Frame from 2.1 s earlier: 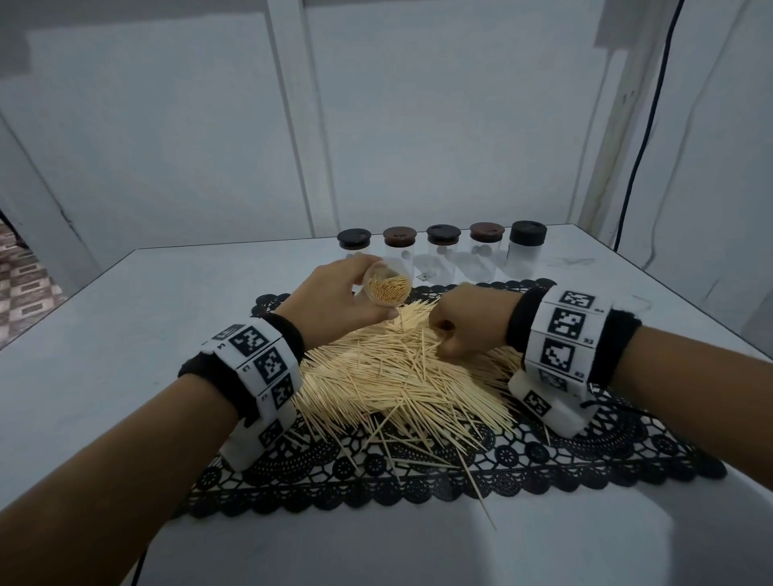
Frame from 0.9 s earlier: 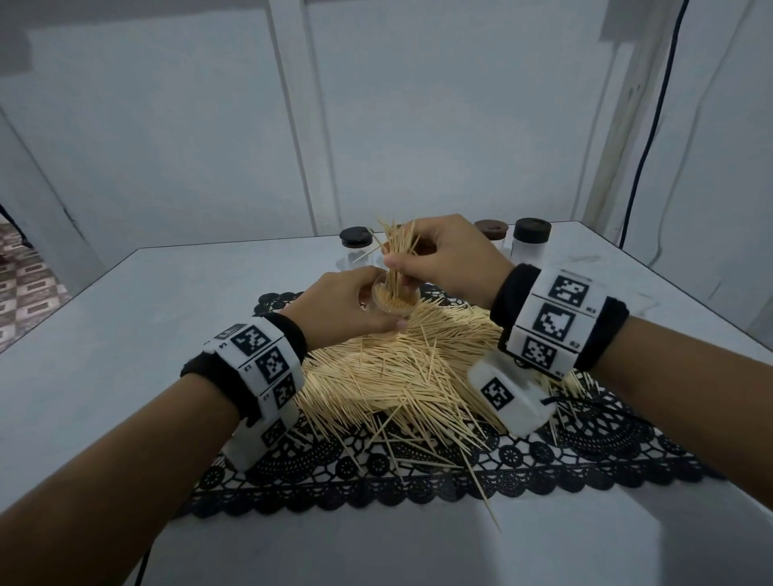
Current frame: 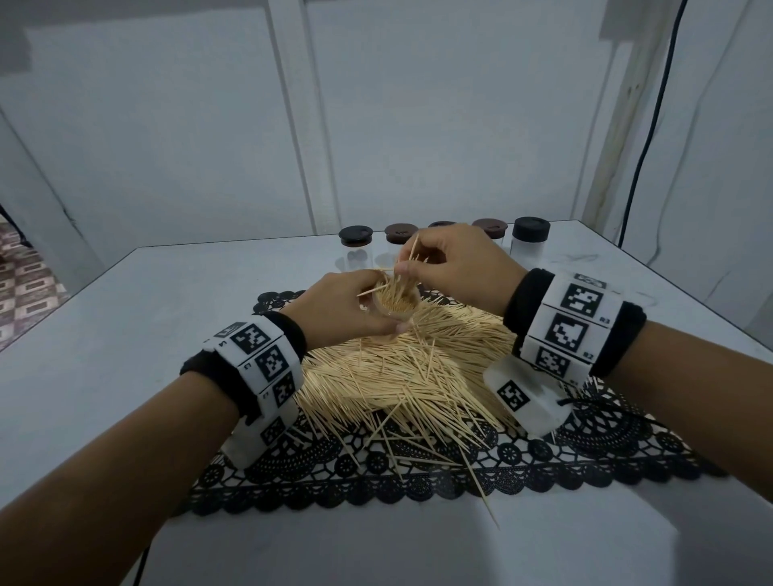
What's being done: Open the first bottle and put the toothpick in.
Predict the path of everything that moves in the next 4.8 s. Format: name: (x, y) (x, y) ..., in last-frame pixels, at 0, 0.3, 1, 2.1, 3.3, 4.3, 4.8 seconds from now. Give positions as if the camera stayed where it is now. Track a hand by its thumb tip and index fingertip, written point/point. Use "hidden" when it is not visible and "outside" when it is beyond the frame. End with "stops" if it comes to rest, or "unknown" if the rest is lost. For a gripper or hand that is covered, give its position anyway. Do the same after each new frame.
clear plastic bottle: (394, 302) (391, 299) (390, 292) (388, 291) (387, 290) (390, 284) (388, 282)
left hand: (408, 324)/(400, 289) (408, 322)/(402, 287) (408, 312)/(402, 278) (409, 312)/(398, 279) (411, 310)/(404, 266) (409, 300)/(393, 258) (406, 296)/(393, 258)
right hand: (394, 262)/(397, 266) (391, 279)/(383, 271) (406, 272)/(385, 254) (398, 275)/(385, 262) (394, 269)/(394, 276) (423, 260)/(390, 232) (412, 284)/(374, 251)

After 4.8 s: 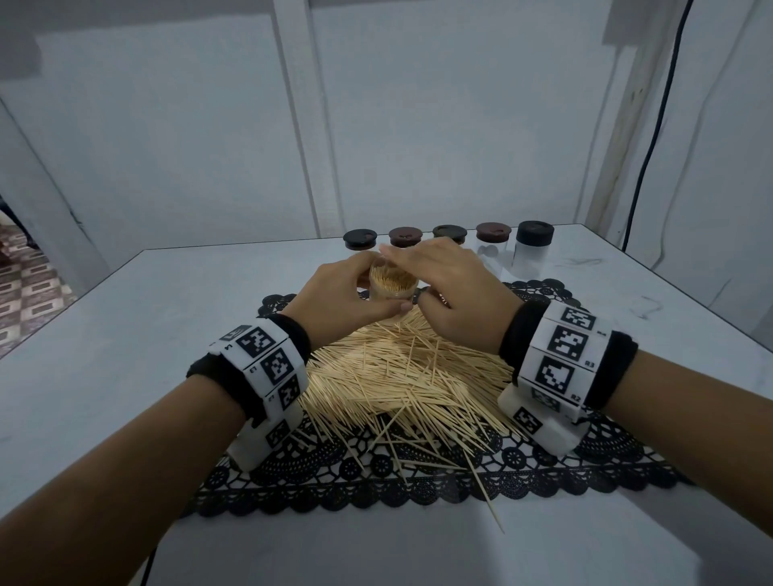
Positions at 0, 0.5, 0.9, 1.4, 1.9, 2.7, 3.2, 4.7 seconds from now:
left hand: (411, 300)/(398, 261) (407, 290)/(394, 274) (415, 302)/(404, 265) (407, 298)/(397, 245) (403, 299)/(390, 252) (402, 297)/(388, 253) (401, 295)/(388, 252) (411, 307)/(399, 276)
right hand: (416, 287)/(379, 255) (417, 285)/(377, 270) (431, 273)/(392, 259) (428, 273)/(391, 255) (428, 283)/(436, 293) (413, 337)/(393, 312) (421, 331)/(431, 332) (386, 264)/(380, 262)

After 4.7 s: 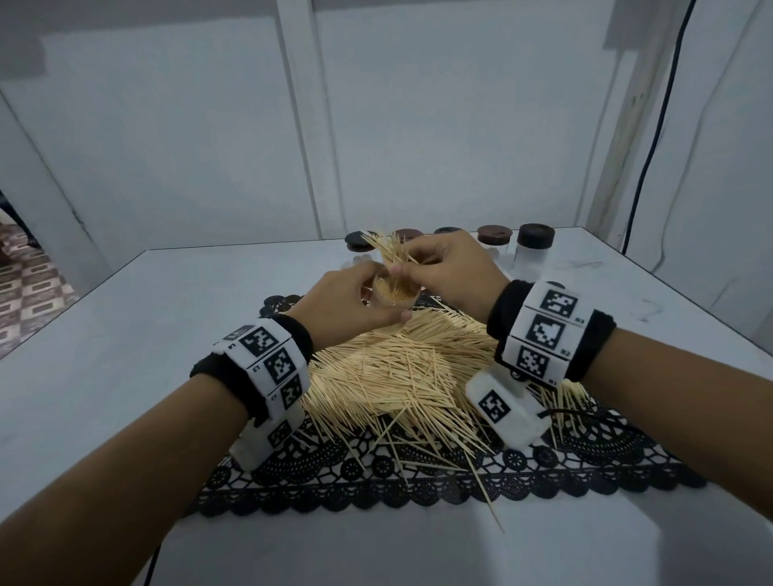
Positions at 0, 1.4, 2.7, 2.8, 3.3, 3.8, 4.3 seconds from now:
clear plastic bottle: (395, 294) (390, 311) (395, 306) (394, 305) (396, 302) (394, 303) (388, 298)
bunch of wooden toothpicks: (394, 257) (381, 285) (392, 284) (392, 284) (395, 283) (391, 284) (384, 280)
left hand: (413, 309)/(401, 278) (412, 323)/(400, 314) (416, 318)/(407, 294) (417, 317)/(409, 293) (415, 314)/(406, 287) (414, 314)/(405, 292) (409, 306)/(400, 289)
right hand: (388, 266)/(382, 264) (371, 288)/(380, 282) (393, 278)/(398, 285) (393, 277)/(395, 285) (400, 261)/(385, 229) (405, 267)/(379, 249) (391, 274)/(376, 259)

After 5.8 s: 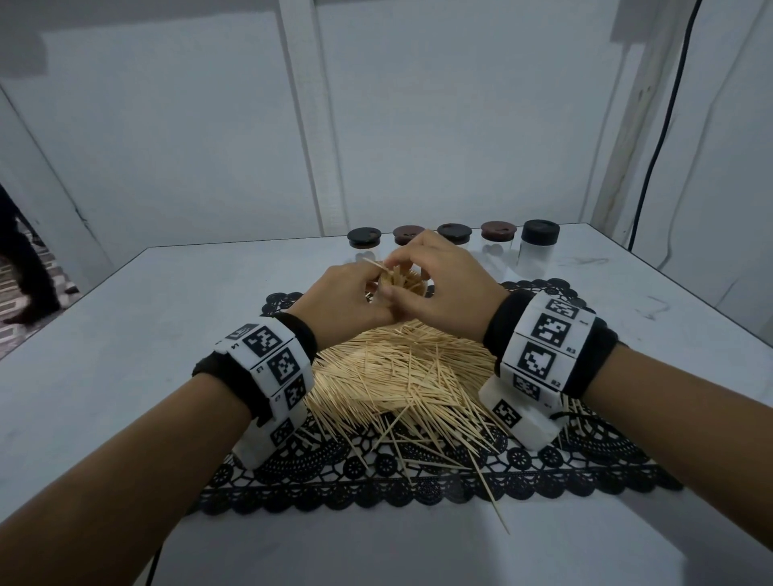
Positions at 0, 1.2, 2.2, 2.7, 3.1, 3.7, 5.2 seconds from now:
clear plastic bottle: (396, 296) (387, 288) (390, 277) stops
black screw cap: hidden hidden hidden hidden hidden (544, 315) (393, 260)
left hand: (410, 309)/(400, 297) (411, 292)/(410, 269) (412, 284)/(400, 260) (411, 284)/(399, 256) (409, 283)/(396, 251) (411, 302)/(398, 262) (417, 292)/(404, 251)
right hand: (380, 285)/(381, 263) (394, 265)/(379, 254) (423, 261)/(391, 249) (423, 273)/(389, 253) (414, 273)/(385, 247) (468, 219)/(452, 212) (396, 243)/(390, 239)

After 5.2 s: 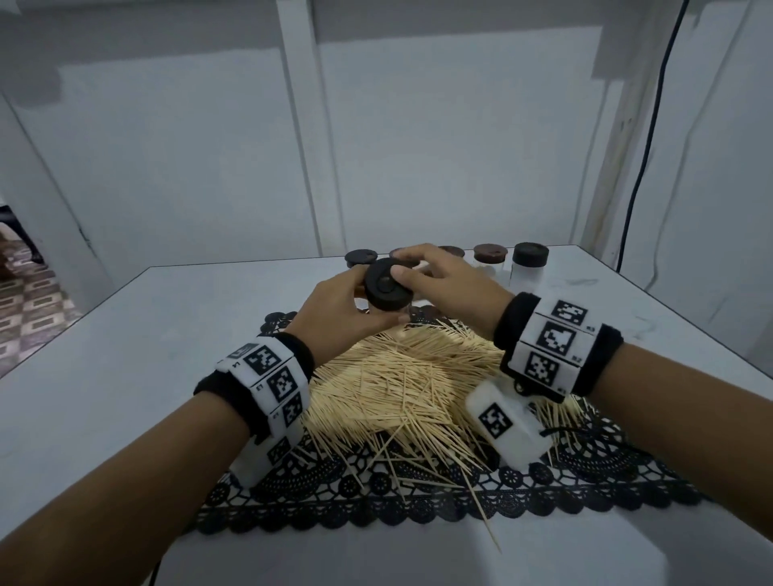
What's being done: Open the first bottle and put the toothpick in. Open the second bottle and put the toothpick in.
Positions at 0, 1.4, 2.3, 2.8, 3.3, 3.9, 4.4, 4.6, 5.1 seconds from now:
clear plastic bottle: (385, 302) (331, 275) (314, 288) stops
black screw cap: (388, 283) (328, 242) (310, 262) stops
clear plastic bottle: (361, 276) (361, 276) (357, 268) (375, 246) (390, 270) (343, 291) (358, 308) (369, 315) (368, 313)
flat black lid: (360, 256) (360, 256) (356, 245) (387, 213) (451, 247) (533, 318) stops
left hand: (411, 313)/(398, 273) (341, 258)/(330, 228) (324, 275)/(295, 230) (406, 273)/(380, 244) (414, 295)/(410, 276) (380, 301)/(359, 284) (386, 320)/(371, 294) (394, 327)/(378, 296) (397, 325)/(376, 297)
right hand: (390, 266)/(386, 262) (377, 218)/(389, 245) (346, 252)/(351, 245) (361, 209)/(385, 226) (439, 212)/(450, 248) (511, 309)/(539, 312) (576, 325)/(590, 334) (598, 352)/(615, 360) (570, 372)/(583, 375)

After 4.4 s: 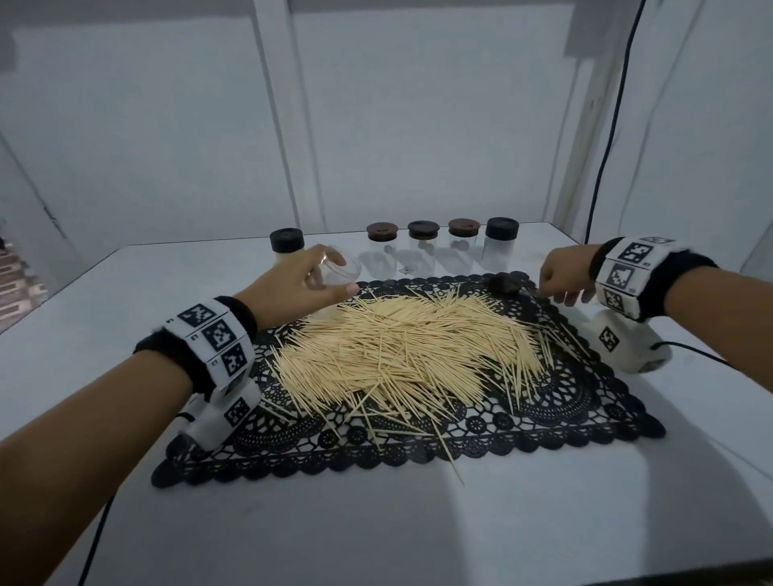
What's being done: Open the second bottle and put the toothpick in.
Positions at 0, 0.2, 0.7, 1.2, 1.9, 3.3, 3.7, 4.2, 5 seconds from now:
clear plastic bottle: (333, 272) (343, 279) (340, 277) (342, 278) (343, 282) (341, 278) (344, 285) (347, 288) (346, 295)
bunch of wooden toothpicks: hidden hidden hidden hidden hidden (420, 295) (405, 250) (352, 212) (343, 269)
left hand: (361, 286)/(348, 264) (369, 294)/(355, 266) (372, 292)/(353, 268) (367, 292)/(353, 265) (361, 302)/(353, 263) (358, 299)/(346, 264) (358, 305)/(346, 274) (363, 308)/(351, 281) (364, 310)/(360, 286)
right hand: (541, 293)/(554, 301) (561, 317)/(576, 324) (535, 336)/(546, 338) (480, 327)/(480, 325) (465, 307)/(457, 294) (423, 304)/(447, 297) (400, 264)/(401, 269) (343, 223)/(342, 230) (339, 275)/(348, 286)

